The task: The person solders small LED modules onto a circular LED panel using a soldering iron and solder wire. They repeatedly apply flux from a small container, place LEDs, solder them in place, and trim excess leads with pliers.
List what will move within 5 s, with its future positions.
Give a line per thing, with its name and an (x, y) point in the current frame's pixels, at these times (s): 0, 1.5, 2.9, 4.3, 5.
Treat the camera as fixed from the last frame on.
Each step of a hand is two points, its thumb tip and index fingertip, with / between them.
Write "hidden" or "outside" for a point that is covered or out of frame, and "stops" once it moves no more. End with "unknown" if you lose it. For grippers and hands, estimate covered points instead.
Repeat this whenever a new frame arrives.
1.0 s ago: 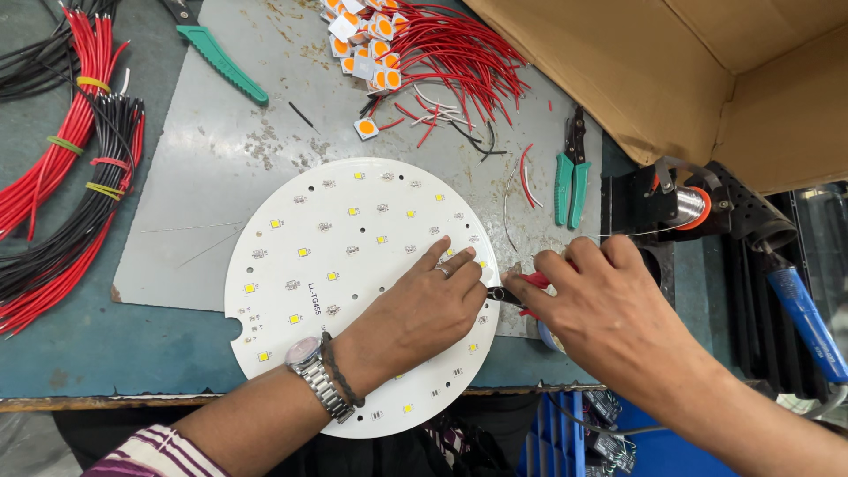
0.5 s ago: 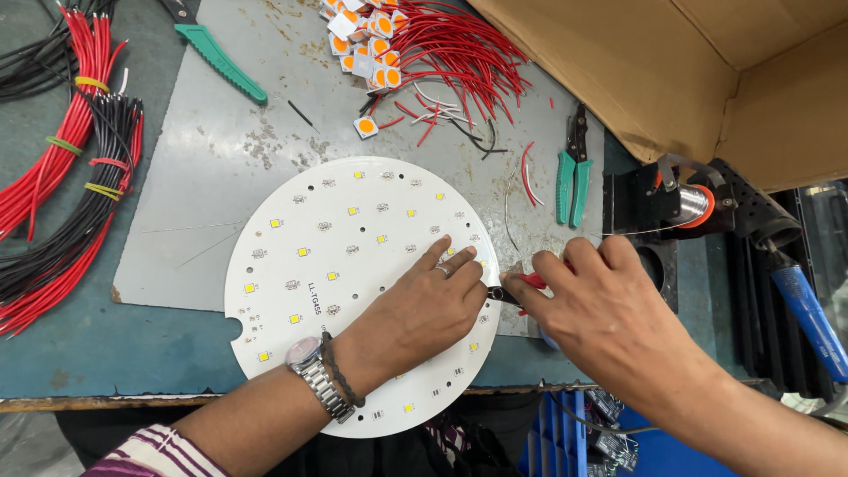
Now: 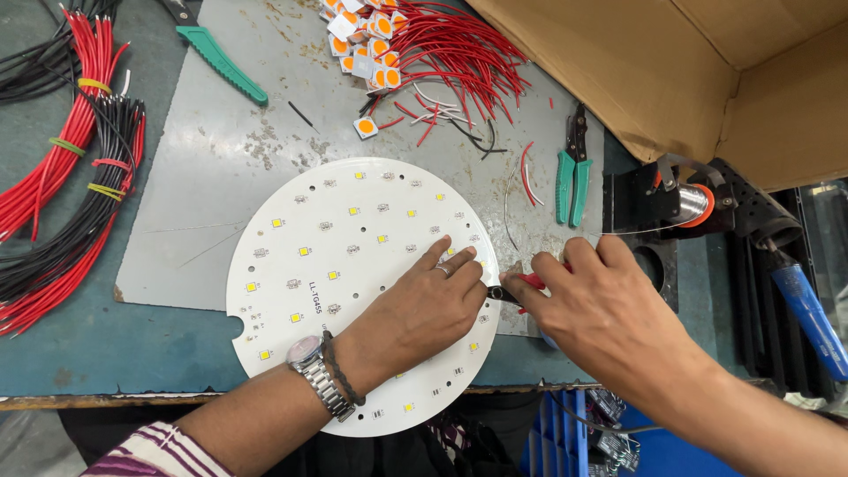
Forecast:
red-handled cutting pliers: (522, 291) (533, 154) stops
small blue flux container: (549, 338) (582, 327) (508, 407) (573, 315) (573, 315)
blue-handled soldering iron: (796, 294) hidden hidden hidden (776, 284)
short thin wire piece: hidden (343, 299) (497, 429) hidden hidden
left hand: (463, 302)/(464, 291) (329, 309)/(317, 306) (477, 445)/(473, 436) (473, 327)/(470, 322) (471, 330)/(470, 322)
right hand: (551, 306)/(517, 269) (549, 347)/(647, 301) (477, 414)/(639, 468) (659, 338)/(710, 318) (769, 280)/(748, 281)

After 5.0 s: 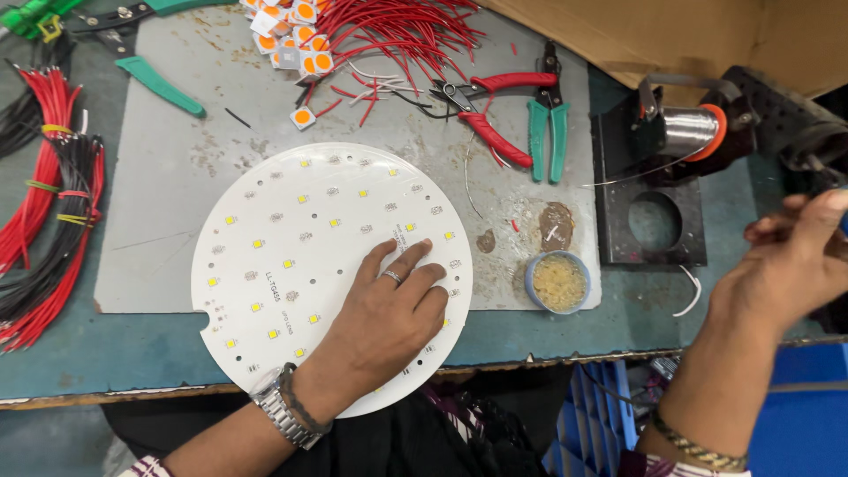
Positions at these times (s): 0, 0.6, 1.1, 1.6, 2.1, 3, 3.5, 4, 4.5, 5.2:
blue-handled soldering iron: (837, 212) (721, 366) (634, 349) (630, 344) (635, 339) (630, 336) (634, 331) (631, 334) (632, 333) (765, 373)
left hand: (435, 309)/(433, 300) (428, 310)/(434, 297) (428, 309)/(431, 301) (431, 311)/(429, 302) (431, 310)/(430, 300) (434, 329)/(435, 312) (436, 326)/(435, 311) (437, 326)/(434, 309) (444, 325)/(434, 311) (473, 167)/(489, 148)
right hand: (829, 208)/(802, 214) (722, 349)/(719, 346) (582, 324)/(594, 321) (558, 309)/(573, 306) (581, 308)/(594, 307) (553, 302)/(570, 301) (570, 300)/(584, 302) (560, 302)/(574, 298) (560, 302)/(577, 300) (832, 394)/(794, 400)

